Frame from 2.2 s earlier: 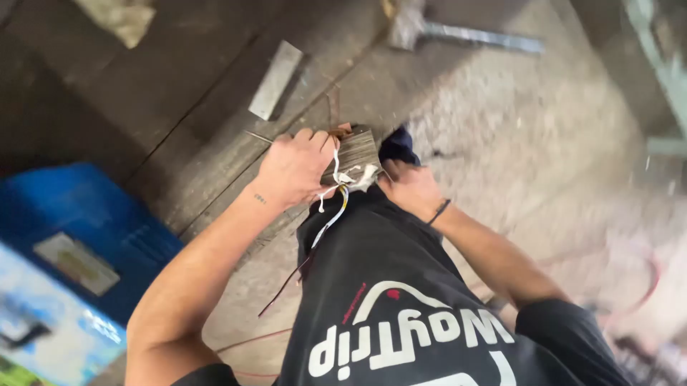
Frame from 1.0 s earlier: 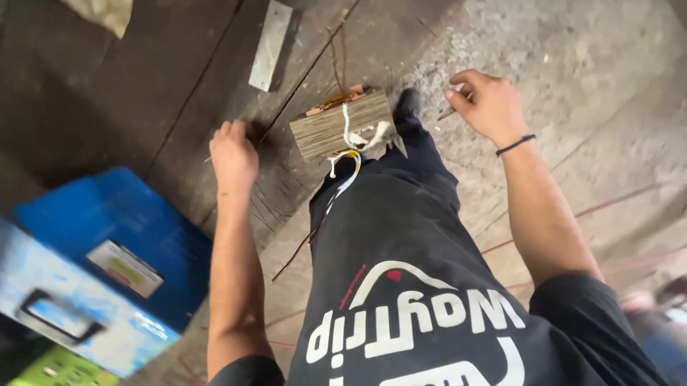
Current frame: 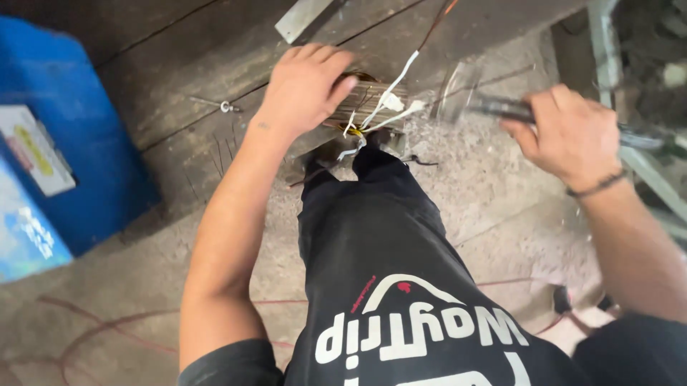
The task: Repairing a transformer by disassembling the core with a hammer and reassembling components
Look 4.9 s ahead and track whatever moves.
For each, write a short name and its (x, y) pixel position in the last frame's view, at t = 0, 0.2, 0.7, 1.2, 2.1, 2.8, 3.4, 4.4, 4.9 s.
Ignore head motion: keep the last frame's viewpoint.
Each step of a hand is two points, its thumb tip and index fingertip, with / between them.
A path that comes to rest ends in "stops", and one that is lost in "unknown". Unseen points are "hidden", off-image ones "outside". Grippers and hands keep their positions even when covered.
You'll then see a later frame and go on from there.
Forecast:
laminated transformer with wire leads and bracket: (356, 105) (360, 105) (370, 104) (371, 103) (369, 102) (369, 104) (367, 102) (372, 112) (369, 114)
small steel sledgehammer: (510, 109) (461, 193) (404, 193) (416, 179) (419, 194) (427, 176) (435, 178) (524, 26) (492, 16)
left hand: (356, 78)/(352, 62) (382, 68)/(369, 78) (385, 77)/(362, 88) (385, 78)/(361, 91) (382, 77)/(369, 87) (385, 88)/(378, 91) (390, 84)/(373, 90) (390, 93)/(400, 66) (381, 89)/(393, 64)
right hand: (502, 120)/(534, 107) (465, 203)/(501, 193) (407, 195)/(428, 195) (416, 181)/(441, 173) (420, 195)/(443, 192) (426, 178)/(438, 161) (430, 183)/(441, 164) (503, 66)/(517, 48) (478, 51)/(480, 33)

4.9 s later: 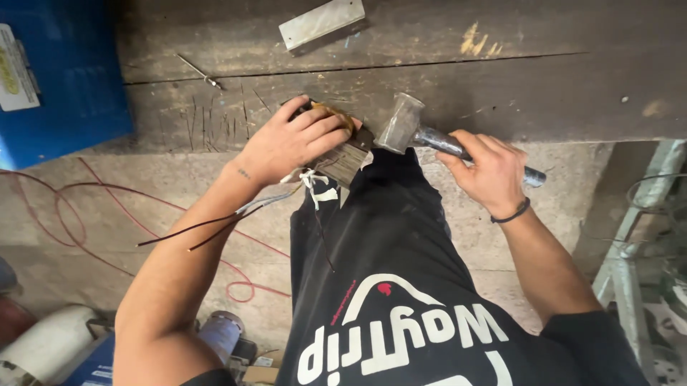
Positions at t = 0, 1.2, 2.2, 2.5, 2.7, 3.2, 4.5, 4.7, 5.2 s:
laminated transformer with wire leads and bracket: (333, 148) (332, 151) (314, 157) (313, 157) (314, 154) (327, 164) (327, 142) (327, 141) (335, 143)
small steel sledgehammer: (440, 142) (452, 148) (354, 247) (354, 244) (358, 238) (472, 190) (509, 79) stops
left hand: (328, 147)/(348, 129) (326, 183)/(347, 132) (307, 173)/(341, 143) (307, 171)/(343, 141) (304, 171)/(344, 139) (307, 172)/(343, 136) (365, 193)/(351, 180) (366, 200)/(349, 180) (346, 196)/(349, 191)
right hand: (440, 152)/(451, 136) (445, 161)/(460, 148) (333, 252)/(355, 249) (335, 251)/(356, 238) (339, 247)/(361, 235) (458, 199)/(476, 194) (373, 182)/(364, 148) (382, 174)/(368, 145) (370, 139)/(373, 139)

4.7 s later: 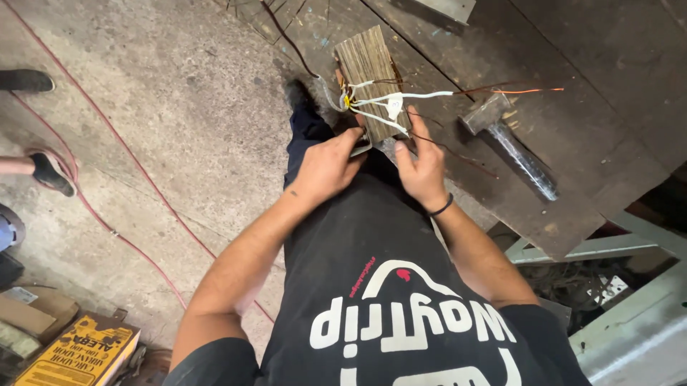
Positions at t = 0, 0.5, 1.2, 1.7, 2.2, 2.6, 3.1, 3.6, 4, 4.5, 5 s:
long thin bolt with washer: outside outside outside outside outside (269, 50) (319, 150) (343, 137) (332, 139) (335, 138) (337, 137)
left hand: (364, 160)/(362, 132) (361, 142)/(362, 140) (367, 144)/(366, 141) (278, 10)/outside outside (276, 68)/(284, 57) (307, 170)/(308, 155) (319, 153)/(325, 142) (314, 153)/(320, 144) (310, 152)/(318, 144) (316, 147)/(323, 139)
right hand: (398, 145)/(410, 112) (414, 108)/(412, 111) (423, 106)/(419, 107) (433, 129)/(431, 125) (360, 178)/(361, 184) (337, 176)/(341, 176) (320, 219)/(324, 215) (356, 232)/(360, 228) (350, 180)/(368, 168) (350, 142)/(367, 137) (351, 146)/(361, 140)

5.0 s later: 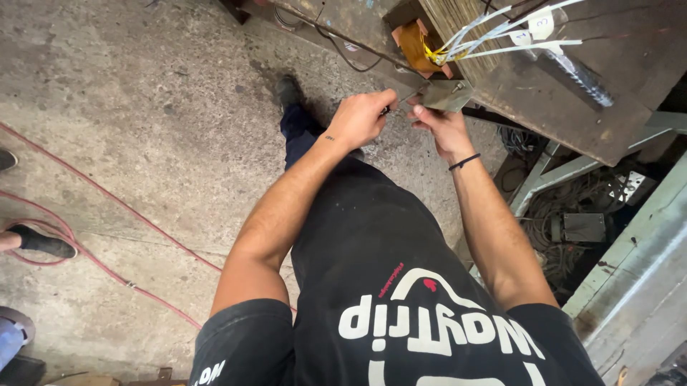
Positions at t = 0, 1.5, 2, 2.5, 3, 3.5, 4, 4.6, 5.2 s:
left hand: (384, 118)/(391, 107) (397, 119)/(406, 112) (397, 122)/(410, 96) (396, 118)/(404, 106) (401, 122)/(410, 101) (402, 108)/(404, 109) (413, 107)/(400, 99) (409, 104)/(396, 91) (413, 3)/outside
right hand: (414, 108)/(418, 100) (411, 109)/(414, 102) (440, 93)/(443, 85) (439, 97)/(445, 88) (442, 119)/(444, 114) (388, 123)/(378, 124) (391, 117)/(386, 116) (394, 118)/(389, 113) (399, 112)/(393, 108)

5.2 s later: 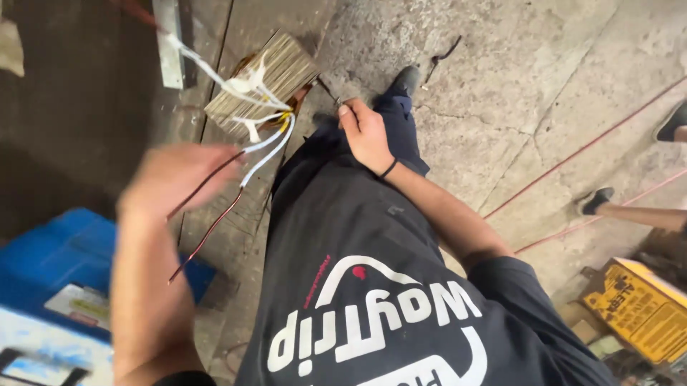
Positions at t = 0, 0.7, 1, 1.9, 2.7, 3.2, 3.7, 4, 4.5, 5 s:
left hand: (238, 164)/(235, 154) (268, 52)/(259, 71) (299, 33)/(269, 56) (295, 31)/(254, 62) (298, 30)/(257, 64) (296, 31)/(266, 65) (285, 25)/(264, 35) (293, 29)/(269, 47) (294, 26)/(259, 56) (293, 23)/(263, 62)
right hand: (343, 109)/(340, 112) (339, 106)/(336, 115) (338, 104)/(336, 112) (336, 99)/(334, 108) (338, 92)/(334, 108) (339, 93)/(336, 109) (332, 97)/(332, 96) (336, 94)/(332, 105) (331, 97)/(334, 101) (323, 86)/(320, 105)

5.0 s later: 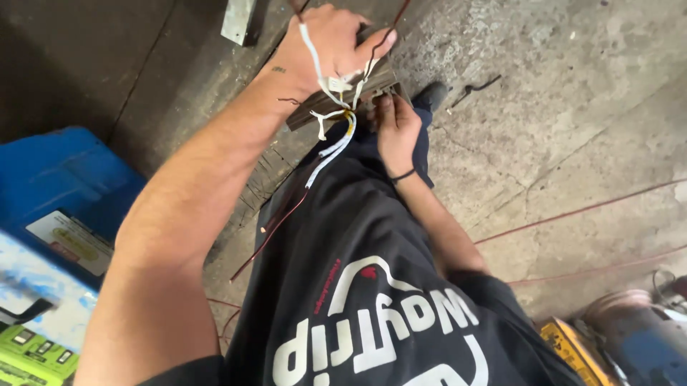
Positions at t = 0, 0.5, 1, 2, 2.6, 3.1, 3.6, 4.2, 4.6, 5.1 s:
laminated transformer with wire leads and bracket: (341, 79) (338, 71) (342, 75) (308, 97) (280, 146) (283, 137) (269, 136) (274, 141) (277, 133) (260, 105)
left hand: (394, 29)/(342, 53) (394, 28)/(342, 48) (396, 29)/(351, 44) (276, 96)/(290, 53) (231, 160)/(252, 120) (275, 200)/(274, 192) (330, 174)/(254, 98) (320, 166)/(249, 99) (314, 171)/(259, 93) (281, 138)/(281, 104)
right hand: (387, 95)/(376, 112) (388, 92)/(374, 106) (385, 92)/(375, 104) (367, 116)/(357, 130) (341, 139)/(358, 149) (315, 152)/(293, 84) (329, 158)/(244, 80) (325, 156)/(252, 86) (315, 154)/(267, 77) (315, 129)/(284, 91)

